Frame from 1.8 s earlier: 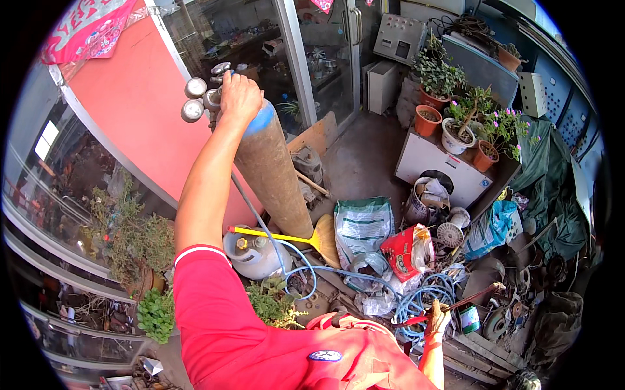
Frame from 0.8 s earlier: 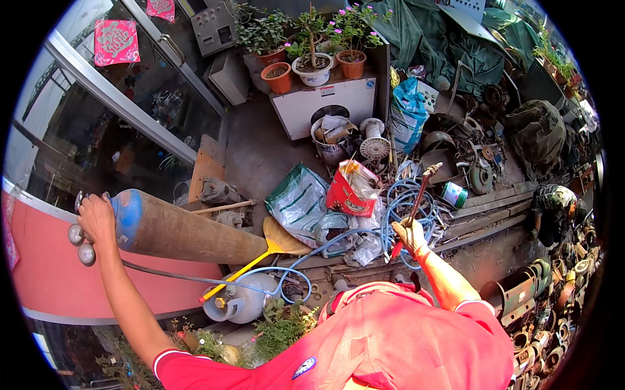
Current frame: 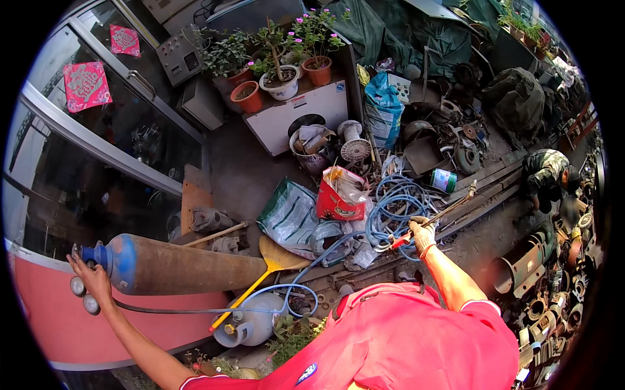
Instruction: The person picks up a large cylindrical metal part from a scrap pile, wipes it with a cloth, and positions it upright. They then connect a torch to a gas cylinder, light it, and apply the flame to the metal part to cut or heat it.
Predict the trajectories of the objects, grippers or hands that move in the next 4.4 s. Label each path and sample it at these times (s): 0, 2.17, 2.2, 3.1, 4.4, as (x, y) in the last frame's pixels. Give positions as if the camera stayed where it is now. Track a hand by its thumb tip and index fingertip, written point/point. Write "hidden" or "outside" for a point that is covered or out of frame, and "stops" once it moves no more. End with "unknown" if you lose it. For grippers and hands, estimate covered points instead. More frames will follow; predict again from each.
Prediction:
cutting torch with red handle: (432, 220) (446, 232) (445, 231) (380, 261) (409, 219)
left hand: (89, 267)/(71, 251) (180, 269)/(166, 265) (208, 280)/(193, 276) (444, 363)/(445, 363) outside
right hand: (410, 223)/(411, 219) (421, 236)/(418, 232) (421, 234)/(418, 231) (389, 293)/(388, 294) outside

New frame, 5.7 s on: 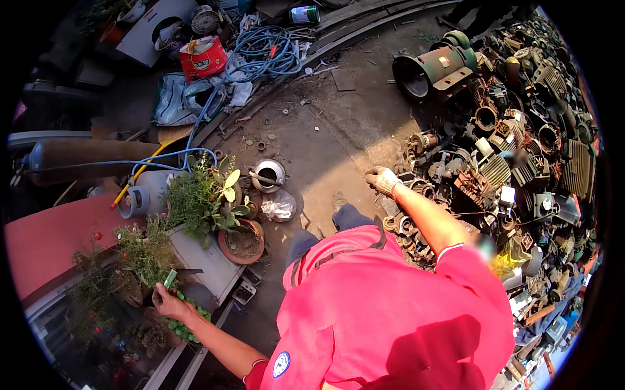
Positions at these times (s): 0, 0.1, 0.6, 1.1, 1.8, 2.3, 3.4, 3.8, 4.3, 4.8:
cutting torch with red handle: (274, 47) (274, 47) (274, 47) (281, 50) (347, 3) (474, 5) (443, 6) (453, 13) outside outside
long blue twin gas hose: (266, 53) (266, 53) (266, 53) (266, 53) (266, 53) (266, 53) (266, 53) (296, 27) (295, 24) (277, 17)
small green lighter: (170, 279) (186, 228) (258, 76) hidden hidden hidden hidden (311, 18) (321, 14) outside
left hand: (157, 283)/(160, 286) (168, 231)/(169, 232) (260, 65)/(261, 62) (276, 64)/(272, 66) (315, 9)/(312, 8) outside (398, 9)/(390, 11) (325, 17)/(322, 18) (317, 13)/(319, 15) outside
right hand: (369, 179)/(368, 177) (372, 163)/(371, 162) (389, 150)/(389, 153) (344, 75)/(346, 80) (363, 20)/(360, 24) outside outside (441, 12)/(441, 16) outside outside

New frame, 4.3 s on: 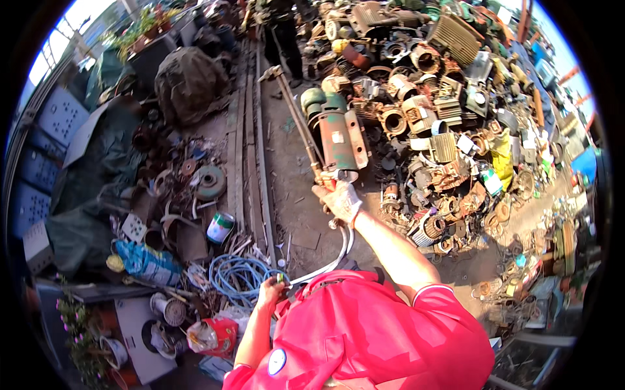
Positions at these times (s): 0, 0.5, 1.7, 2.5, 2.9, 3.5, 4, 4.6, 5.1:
cutting torch with red handle: (320, 171) (270, 216) (246, 226) (279, 204) (286, 201) (295, 203) (293, 197) (300, 192) (304, 197)
small green lighter: (280, 279) (160, 250) (214, 247) (239, 310) (263, 268) (254, 290) (249, 303) (257, 314) (258, 330)
left hand: (278, 282)/(279, 280) (170, 250)/(170, 242) (223, 245)/(225, 247) (245, 309)/(249, 313) (272, 270)/(270, 268) (308, 260)/(297, 248) (255, 300)/(254, 302) (261, 312)/(262, 314) (262, 328)/(264, 328)
right hand: (314, 189)/(318, 187) (269, 241)/(270, 230) (249, 247)/(252, 242) (275, 222)/(279, 225) (276, 219)/(279, 219) (288, 217)/(291, 218) (284, 213)/(289, 216) (291, 205)/(294, 208) (296, 208)/(302, 211)

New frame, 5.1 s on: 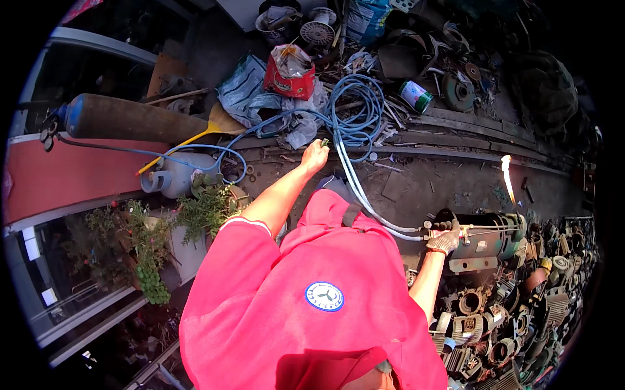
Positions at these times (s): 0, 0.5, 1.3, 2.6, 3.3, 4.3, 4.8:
cutting torch with red handle: (464, 231) (454, 223) (444, 225) (412, 267) (426, 263) (472, 288) (502, 193)
long blue twin gas hose: (355, 117) (355, 117) (355, 117) (355, 117) (355, 117) (349, 138) (315, 93)
small green lighter: (324, 143) (270, 269) (251, 312) (234, 256) hidden hidden hidden
left hand: (326, 148)/(324, 148) (273, 273)/(273, 271) (257, 310)/(260, 310) (248, 273)/(252, 275) (272, 271)/(271, 270) (356, 140)/(359, 148) outside
right hand: (457, 220)/(453, 226) (433, 216)/(431, 217) (419, 229)/(424, 219) (406, 255)/(406, 259) (415, 254)/(411, 260) (486, 279)/(481, 272) (511, 188)/(506, 183)

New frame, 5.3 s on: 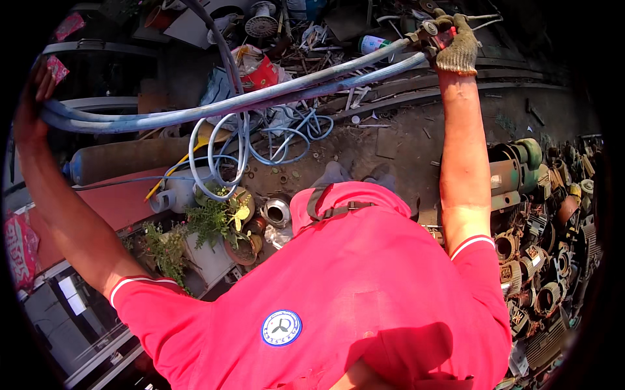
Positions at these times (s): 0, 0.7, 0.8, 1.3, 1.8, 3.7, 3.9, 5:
cutting torch with red handle: (451, 31) (517, 212) (526, 220) (572, 189) hidden (544, 97) (556, 131) (505, 202)
long blue twin gas hose: (297, 95) (347, 114) (356, 113) (398, 131) (436, 134) hidden hidden (319, 115)
right hand: (456, 20)/(440, 15) (522, 204)/(515, 202) (536, 214)/(529, 211) (573, 180)/(565, 181) (576, 141)/(564, 108) (545, 90)/(546, 93) (549, 120)/(548, 115) (506, 194)/(502, 197)

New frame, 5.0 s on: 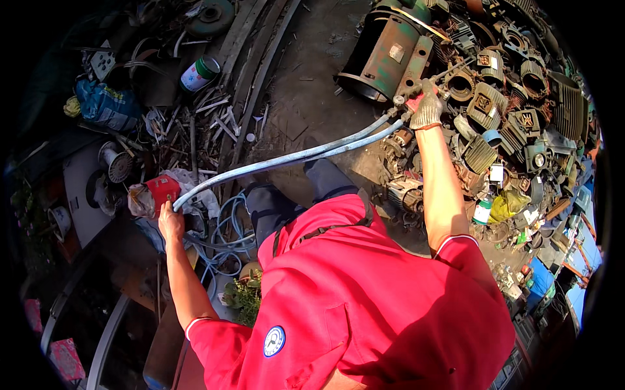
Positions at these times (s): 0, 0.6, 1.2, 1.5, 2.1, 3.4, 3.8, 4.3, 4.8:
cutting torch with red handle: (430, 88) (332, 139) (348, 117) (351, 111) (352, 103) (353, 105) (351, 106) (353, 97) (351, 105)
long blue twin gas hose: (225, 177) (210, 190) (278, 136) (280, 130) (306, 148) (318, 151) (318, 152) (321, 144) (318, 152)
left hand: (179, 207)/(172, 206) (155, 171)/(154, 170) (274, 133)/(278, 123) (335, 137)/(331, 124) (338, 136)/(331, 134) (341, 142)/(333, 141) (341, 144)/(333, 142) (342, 134)/(335, 133) (341, 144)/(333, 142)
right hand: (424, 79)/(422, 85) (323, 138)/(322, 144) (339, 116)/(339, 119) (344, 112)/(345, 115) (346, 105)/(346, 108) (346, 106)/(348, 109) (344, 108)/(346, 111) (346, 100)/(347, 103) (343, 108)/(344, 111)

